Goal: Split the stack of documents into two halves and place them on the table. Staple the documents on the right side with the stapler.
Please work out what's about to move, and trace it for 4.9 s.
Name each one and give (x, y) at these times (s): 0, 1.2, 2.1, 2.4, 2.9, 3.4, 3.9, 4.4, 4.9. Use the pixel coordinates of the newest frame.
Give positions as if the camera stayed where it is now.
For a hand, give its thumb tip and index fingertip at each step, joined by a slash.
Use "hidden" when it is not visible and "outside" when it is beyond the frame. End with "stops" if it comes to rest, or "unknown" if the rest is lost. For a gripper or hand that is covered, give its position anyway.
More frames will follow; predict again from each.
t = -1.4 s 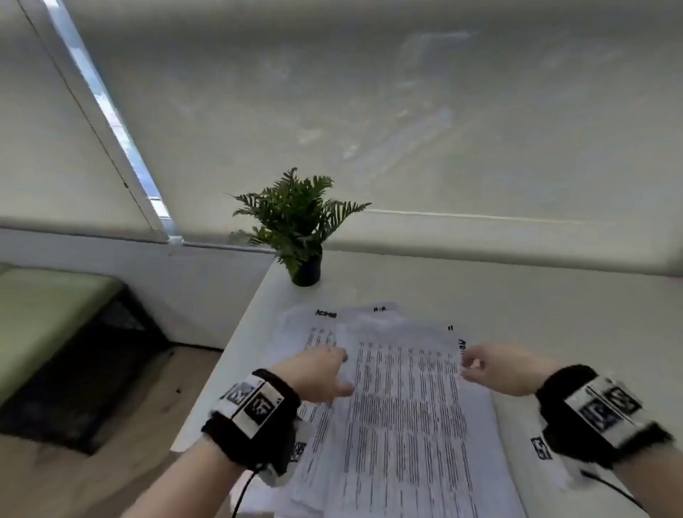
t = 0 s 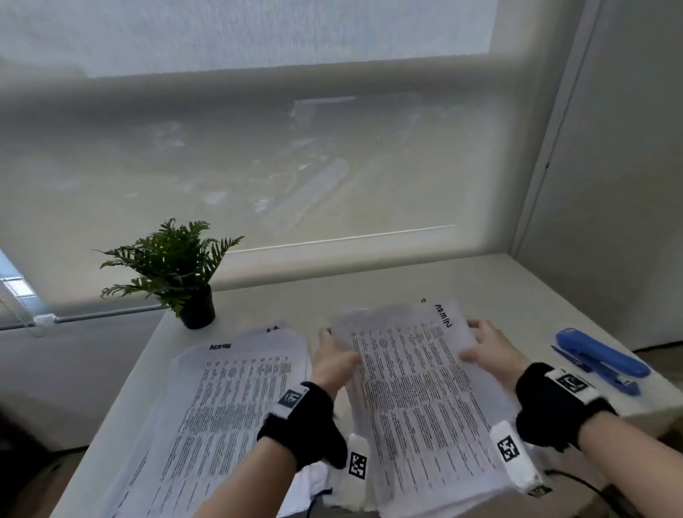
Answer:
stack of printed documents: (418, 404) (425, 427) stops
blue stapler: (601, 358) (388, 356) (380, 358) (382, 358) (380, 358) stops
left hand: (358, 359)/(347, 337) (360, 383)/(345, 342) (367, 390)/(353, 343) stops
right hand: (462, 357)/(462, 330) (384, 349)/(392, 334) (382, 355)/(380, 343) (387, 353)/(384, 342) (380, 356)/(380, 343) (387, 353)/(384, 343) (385, 355)/(381, 345) stops

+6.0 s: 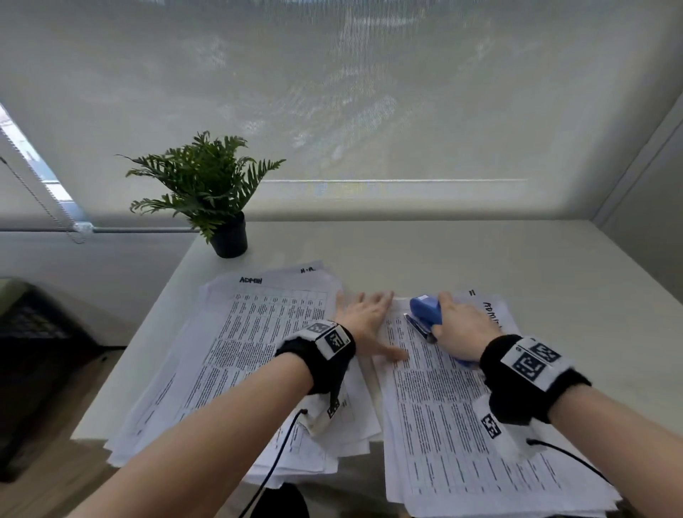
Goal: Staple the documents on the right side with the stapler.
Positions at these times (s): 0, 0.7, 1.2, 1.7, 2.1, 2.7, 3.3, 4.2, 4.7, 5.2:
stack of printed documents: (467, 401) (455, 391) (455, 390) (456, 393) (454, 388) (453, 386) (465, 399) stops
blue stapler: (438, 325) (438, 322) (433, 320) (426, 319) (425, 315) (427, 310) (432, 328) (430, 328) (426, 321) (424, 320)
left hand: (409, 355)/(390, 290) (404, 310)/(393, 297) (404, 310)/(402, 303) (400, 312)/(399, 306) (399, 312)/(398, 307) (395, 319)/(399, 312) (404, 343)/(388, 296) (418, 341)/(387, 298) (413, 345)/(384, 296) (410, 347)/(376, 297)
right hand: (436, 323)/(440, 310) (427, 329)/(443, 314) (421, 327)/(436, 307) (420, 326)/(429, 304) (421, 323)/(427, 304) (417, 320)/(432, 304) (425, 326)/(437, 313) (425, 324)/(439, 311) (422, 320)/(433, 311) (420, 317)/(431, 309)

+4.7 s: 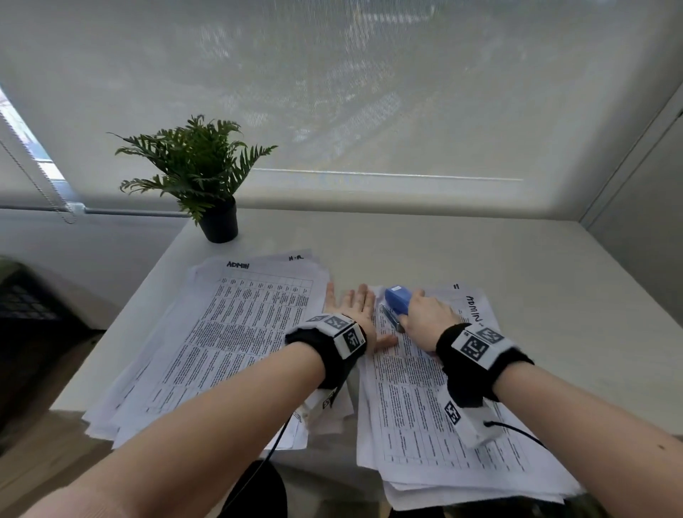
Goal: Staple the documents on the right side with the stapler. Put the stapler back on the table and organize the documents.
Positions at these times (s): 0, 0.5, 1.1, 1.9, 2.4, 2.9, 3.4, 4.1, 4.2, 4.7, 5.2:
blue stapler: (409, 311) (407, 310) (403, 292) (445, 308) (535, 325) (466, 322) (484, 313) (576, 341) (575, 338) (605, 349) (605, 349)
left hand: (394, 334)/(370, 286) (391, 335)/(362, 286) (394, 334)/(364, 285) (425, 309)/(420, 318) (430, 305)/(429, 315) (438, 322)/(446, 323) (447, 314)/(449, 311) (417, 350)/(406, 312) (416, 356)/(403, 317) stops
right hand: (405, 310)/(416, 302) (403, 307)/(414, 300) (398, 291)/(412, 282) (438, 310)/(452, 299) (520, 322)/(536, 315) (455, 322)/(463, 307) (473, 317)/(479, 301) (564, 336)/(578, 335) (570, 337)/(581, 321) (532, 322)/(519, 318) (522, 334)/(525, 326)

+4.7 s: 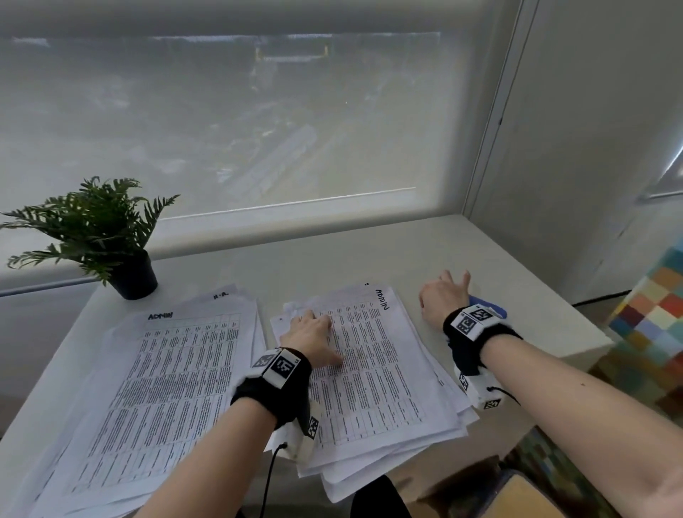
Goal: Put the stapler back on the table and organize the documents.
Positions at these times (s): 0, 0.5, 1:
right hand: (432, 303)/(424, 302) (426, 314)/(430, 308) (437, 316)/(425, 316)

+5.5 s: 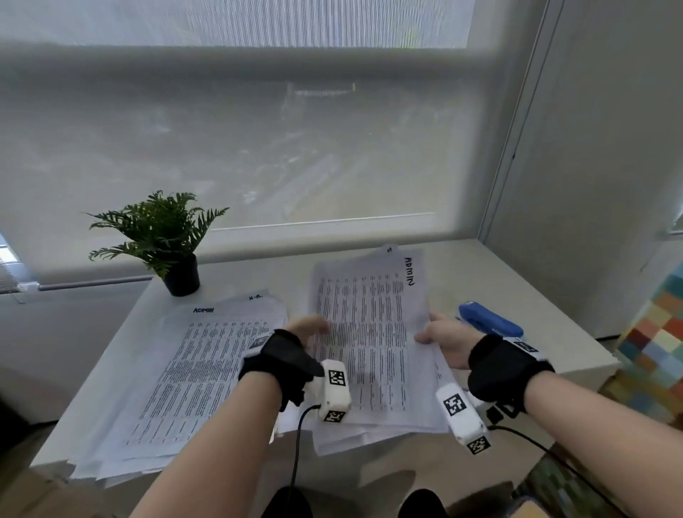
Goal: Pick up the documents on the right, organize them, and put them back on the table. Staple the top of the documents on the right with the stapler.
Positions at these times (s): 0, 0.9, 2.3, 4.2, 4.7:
stack of printed documents: (371, 342) (362, 271) (355, 261) (380, 371) (384, 370)
blue stapler: (490, 323) (490, 323) (490, 323) (490, 323) (437, 271)
left hand: (330, 331)/(330, 328) (314, 239)/(309, 235) (316, 258)/(310, 255) (318, 327)/(315, 328) (322, 330)/(317, 323)
right hand: (424, 345)/(403, 322) (411, 229)/(402, 223) (405, 230)/(404, 218) (472, 303)/(488, 287) (423, 262)/(443, 270)

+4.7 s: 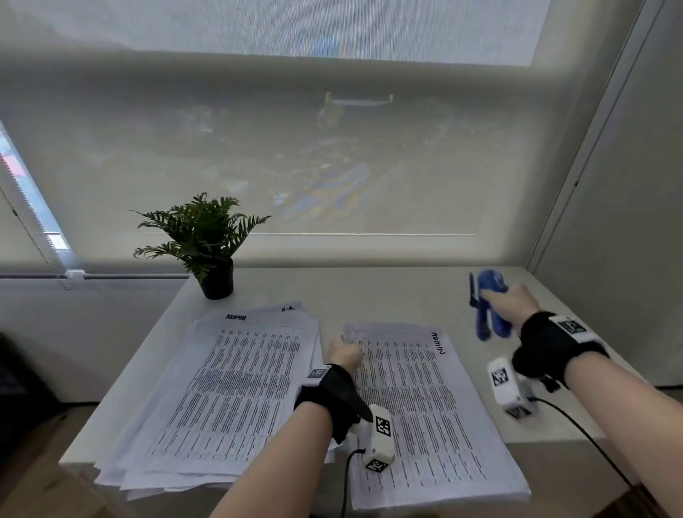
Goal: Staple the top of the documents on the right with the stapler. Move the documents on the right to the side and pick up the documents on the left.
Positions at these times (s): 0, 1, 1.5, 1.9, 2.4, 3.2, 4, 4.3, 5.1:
stack of printed documents: (418, 404) (421, 409) (421, 417) (420, 412) (419, 412) (424, 393) (515, 367) (508, 366) (508, 366)
blue stapler: (491, 304) (367, 300) (358, 308) (358, 307) (356, 301) (452, 390) (545, 368) (510, 353) (333, 391)
left hand: (355, 351)/(349, 342) (354, 345)/(356, 347) (357, 346)/(350, 338) (368, 340)/(364, 337) (363, 330)/(361, 334) (380, 358)/(354, 324) (488, 384)/(480, 378) (394, 325)/(395, 323) (213, 386)/(173, 354)
right hand: (472, 291)/(492, 301) (352, 291)/(365, 293) (339, 283)/(352, 307) (336, 283)/(349, 304) (337, 277)/(348, 300) (437, 410)/(439, 396) (529, 388)/(532, 370) (476, 345)/(494, 353) (300, 379)/(316, 380)

